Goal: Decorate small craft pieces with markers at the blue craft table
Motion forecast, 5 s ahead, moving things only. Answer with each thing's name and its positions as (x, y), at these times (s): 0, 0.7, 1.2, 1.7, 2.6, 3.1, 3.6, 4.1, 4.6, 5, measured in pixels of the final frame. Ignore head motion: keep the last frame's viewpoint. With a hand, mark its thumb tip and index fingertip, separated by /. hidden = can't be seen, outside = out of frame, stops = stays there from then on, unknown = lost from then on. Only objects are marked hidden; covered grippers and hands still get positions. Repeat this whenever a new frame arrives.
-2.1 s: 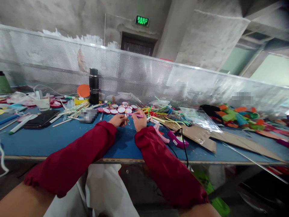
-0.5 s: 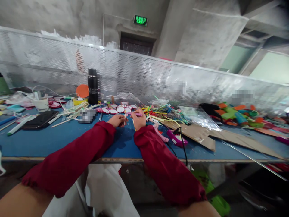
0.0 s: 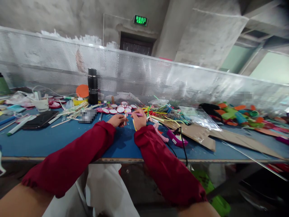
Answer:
pink-purple marker: (139, 115) (137, 116) (137, 116) (137, 115) (138, 115) (137, 115) (137, 115) (137, 115) (133, 117) (136, 115)
left hand: (129, 119)/(127, 121) (129, 119)/(127, 122) (129, 120)/(126, 122) (129, 119)/(126, 121) (129, 119)/(126, 122) (128, 119)/(126, 122) (129, 119)/(126, 123) (127, 116)/(127, 118) (125, 120)/(125, 124) (120, 113)/(120, 116)
right hand: (134, 113)/(134, 115) (133, 113)/(133, 115) (132, 113)/(132, 115) (133, 113)/(133, 115) (133, 113)/(133, 115) (132, 114)/(132, 115) (133, 114)/(132, 115) (132, 112)/(130, 112) (124, 118)/(127, 114) (126, 116)/(131, 113)

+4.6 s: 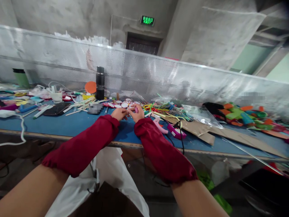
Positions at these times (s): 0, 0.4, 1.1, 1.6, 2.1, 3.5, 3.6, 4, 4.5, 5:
pink-purple marker: (136, 110) (139, 108) (135, 110) (138, 108) (136, 107) (134, 104) (135, 101) (138, 102) (138, 103) (138, 104)
small yellow-tipped craft piece: (128, 108) (131, 106) (130, 107) (132, 107) (128, 106) (126, 96) (125, 94) (124, 100) (126, 101) (124, 103)
white round disc: hidden hidden (117, 121) (114, 115) hidden hidden hidden (113, 113) stops
left hand: (129, 113)/(128, 116) (125, 105)/(125, 109) (120, 124)/(119, 113) (116, 120)/(118, 107) (126, 107)/(129, 103) (129, 97)/(127, 101) (127, 96)/(126, 100) (126, 102)/(127, 106) (129, 104)/(129, 109) (128, 105)/(128, 109)
right hand: (128, 110)/(131, 107) (130, 108)/(134, 106) (130, 108)/(133, 107) (130, 108)/(133, 106) (129, 107)/(132, 105) (132, 102)/(131, 100) (132, 100)/(131, 99) stops

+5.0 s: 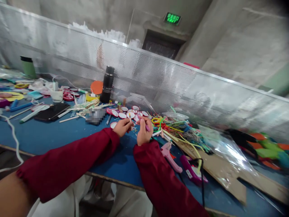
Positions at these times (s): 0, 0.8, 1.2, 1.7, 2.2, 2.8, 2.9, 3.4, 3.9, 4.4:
small yellow-tipped craft piece: (130, 119) (135, 125) (133, 124) stops
left hand: (134, 123)/(133, 127) (138, 128)/(136, 131) stops
right hand: (143, 120)/(140, 118) (143, 122)/(144, 122) (143, 122)/(143, 126) (140, 123)/(140, 127) stops

